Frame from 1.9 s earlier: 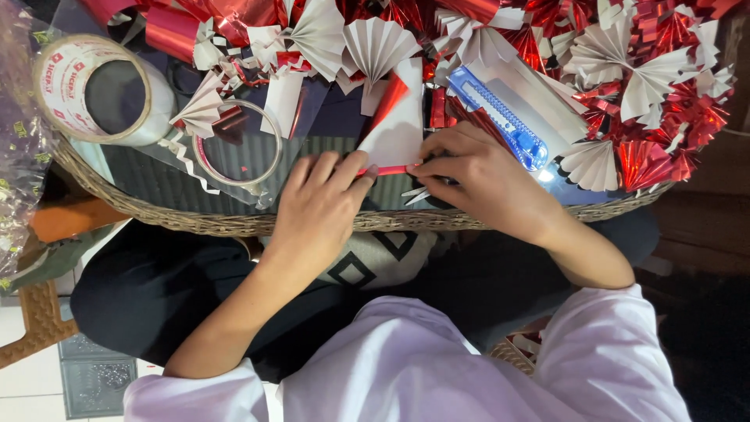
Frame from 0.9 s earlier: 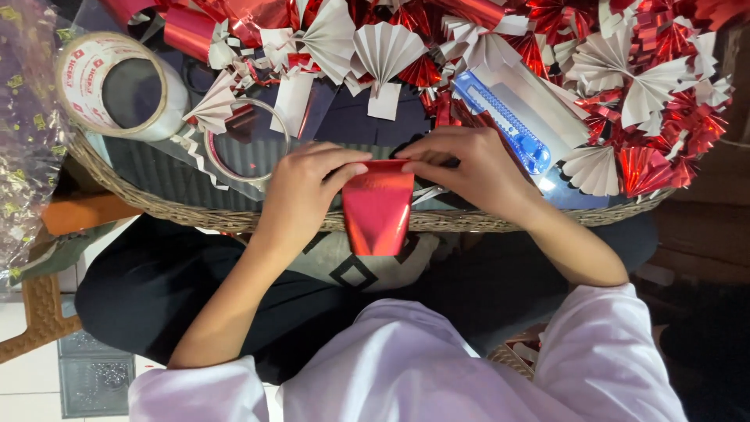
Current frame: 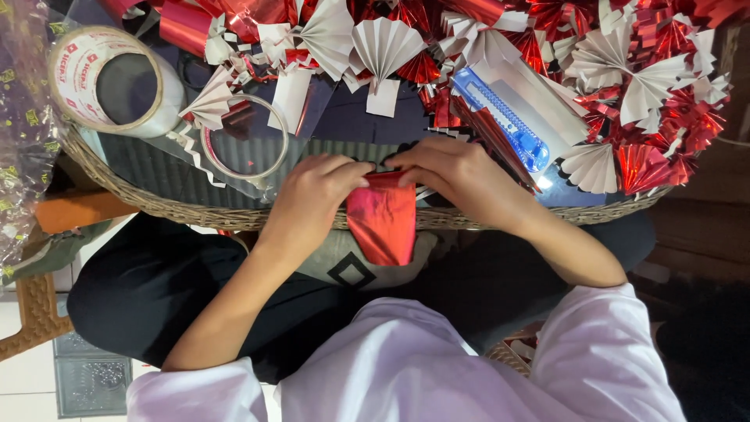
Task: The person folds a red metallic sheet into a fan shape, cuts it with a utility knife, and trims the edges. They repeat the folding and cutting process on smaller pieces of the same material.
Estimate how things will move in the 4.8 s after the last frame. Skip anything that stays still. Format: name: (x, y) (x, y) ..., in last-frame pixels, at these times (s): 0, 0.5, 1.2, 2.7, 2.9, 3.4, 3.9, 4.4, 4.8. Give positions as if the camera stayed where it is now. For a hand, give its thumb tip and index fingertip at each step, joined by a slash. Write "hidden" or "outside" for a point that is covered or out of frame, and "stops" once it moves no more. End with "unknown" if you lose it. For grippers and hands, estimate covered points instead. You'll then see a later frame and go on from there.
red metallic sheet with white back: (382, 216) (381, 211) (383, 217) (382, 132) (385, 133) (377, 126) (380, 212) (382, 197) (378, 201)
left hand: (364, 180)/(369, 170) (365, 182)/(361, 179) (368, 187)/(377, 178) (361, 173)/(358, 174) (357, 170)/(355, 176) (356, 158)/(362, 162) (367, 193)/(371, 188) (361, 174)/(355, 174) (357, 172)/(362, 171)

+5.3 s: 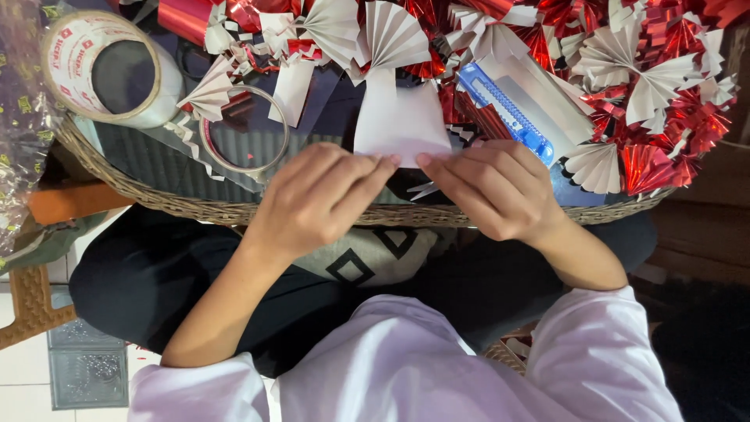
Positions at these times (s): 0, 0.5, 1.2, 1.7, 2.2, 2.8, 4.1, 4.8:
red metallic sheet with white back: (400, 127) (385, 127) (381, 120) (391, 234) (376, 190) (375, 203) (376, 152) (379, 180)
left hand: (374, 163)/(388, 163) (365, 159)/(366, 157) (356, 152)/(363, 150) (371, 209)/(376, 199) (351, 172)/(351, 176) (362, 186)/(365, 185) (355, 175)/(358, 176) (354, 173)/(369, 171)
right hand: (428, 161)/(426, 164) (402, 158)/(401, 157) (405, 155)/(405, 151) (418, 202)/(409, 195) (401, 175)/(397, 169) (395, 183)/(389, 170) (397, 171)/(396, 168) (412, 162)/(400, 156)

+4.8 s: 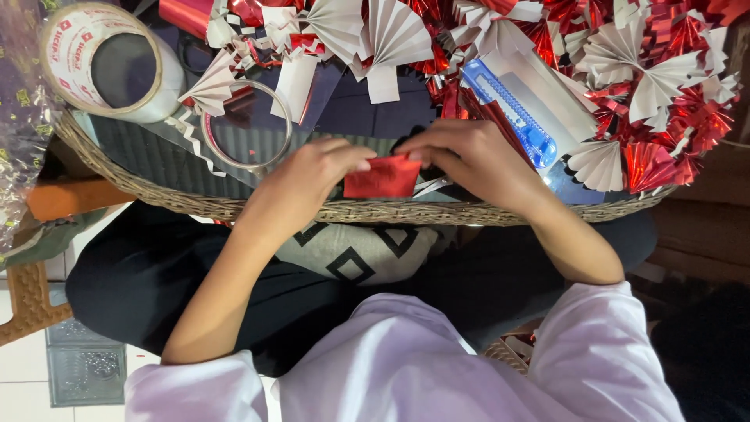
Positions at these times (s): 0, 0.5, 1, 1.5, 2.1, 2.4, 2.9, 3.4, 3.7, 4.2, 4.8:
red metallic sheet with white back: (382, 177) (378, 188) (372, 191) (376, 181) (380, 165) (381, 156) (381, 161) (386, 136) (390, 147) (382, 139) (388, 165)
left hand: (356, 169)/(371, 167) (358, 173)/(352, 173) (356, 181)/(358, 167) (365, 177)/(370, 165) (356, 160)/(368, 155) (361, 149)/(360, 155) (359, 159)/(366, 151) (373, 142)/(370, 157) (370, 161)/(374, 154) (367, 147)/(359, 152) (365, 162)/(371, 162)
right hand: (415, 158)/(404, 152) (399, 175)/(399, 171) (400, 178)/(400, 165) (402, 169)/(394, 156) (407, 152)/(410, 152) (404, 152)/(407, 155) (397, 155)/(396, 146) (416, 148)/(415, 148) (415, 156)/(404, 155) (409, 142)/(397, 139) (403, 157)/(398, 150)

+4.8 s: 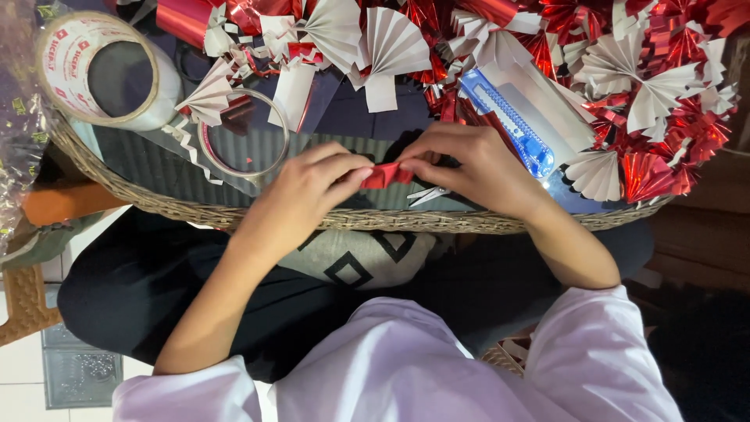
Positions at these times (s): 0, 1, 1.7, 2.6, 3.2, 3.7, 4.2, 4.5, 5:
red metallic sheet with white back: (386, 175) (380, 186) (384, 169) (407, 159) (394, 151) (389, 146) (390, 147) (372, 157) (374, 160)
blue utility knife: (506, 122) (506, 122) (506, 122) (506, 122) (512, 128) (534, 137) (449, 206) (439, 235) (420, 226)
left hand: (363, 171)/(369, 171) (356, 184)/(353, 194) (371, 168)/(374, 165) (395, 162)/(397, 157) (388, 156)/(389, 150) (386, 152)/(389, 143) (386, 152)/(389, 149) (387, 150)/(387, 148) (382, 158)/(384, 154)
right hand: (401, 167)/(396, 160) (394, 188)/(406, 189) (397, 171)/(398, 162) (415, 160)/(417, 158) (528, 147)/(553, 124) (552, 161)/(565, 137) (462, 237)/(465, 227) (435, 257)/(450, 248) (427, 257)/(438, 217)

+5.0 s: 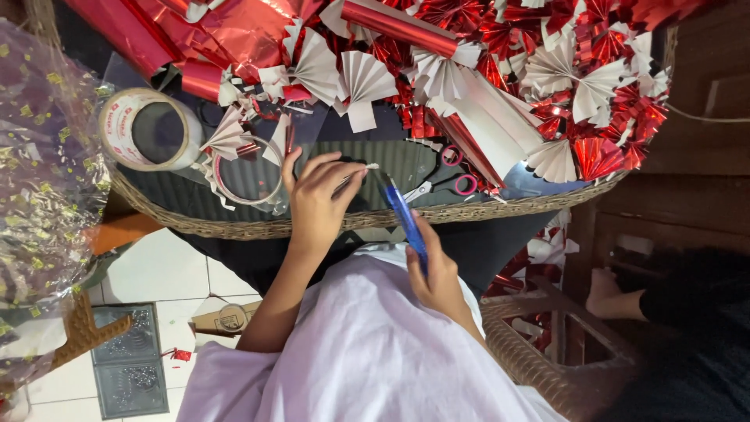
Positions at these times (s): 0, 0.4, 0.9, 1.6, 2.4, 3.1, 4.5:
red metallic sheet with white back: (357, 173) (357, 175) (360, 169) (356, 175) (351, 173) (347, 181) (371, 220)
blue utility knife: (405, 223) (392, 212) (384, 200) (382, 203) (372, 197) (401, 218) (424, 211)
left hand: (364, 171)/(365, 168) (364, 170)/(364, 170) (362, 169)/(362, 169) (361, 173)/(362, 171) (358, 171)/(357, 170) (356, 176)/(354, 174) (388, 228)/(386, 194)
right hand: (411, 248)/(416, 214) (399, 246)/(398, 207) (396, 240)/(388, 201) (395, 245)/(391, 204) (377, 241)/(379, 198) (400, 248)/(404, 214) (403, 222)/(408, 203)

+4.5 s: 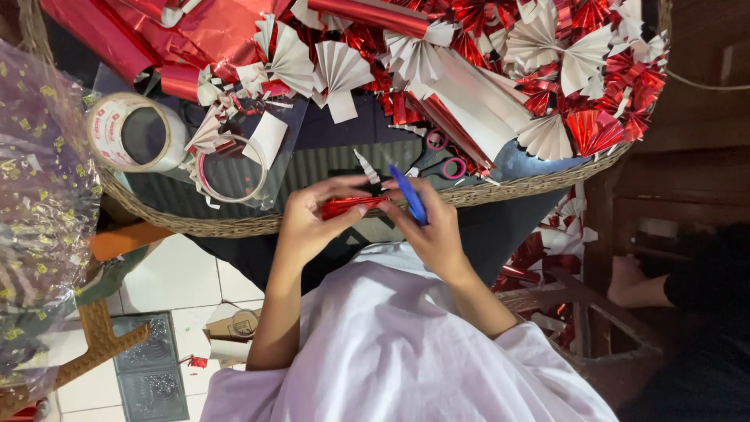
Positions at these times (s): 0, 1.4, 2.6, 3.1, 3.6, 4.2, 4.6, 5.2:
red metallic sheet with white back: (352, 206) (333, 162) stops
blue utility knife: (409, 196) (366, 195) (358, 193) (352, 185) (352, 189) (347, 189) (353, 202) (366, 199)
left hand: (370, 214)/(366, 180) (334, 162)/(333, 160) (331, 164)/(331, 162) stops
right hand: (384, 207)/(386, 186) (374, 225)/(375, 182) (365, 227)/(362, 187) (364, 223)/(361, 184) (362, 225)/(359, 188) (357, 223)/(354, 190) (363, 234)/(359, 202) (370, 233)/(370, 195)

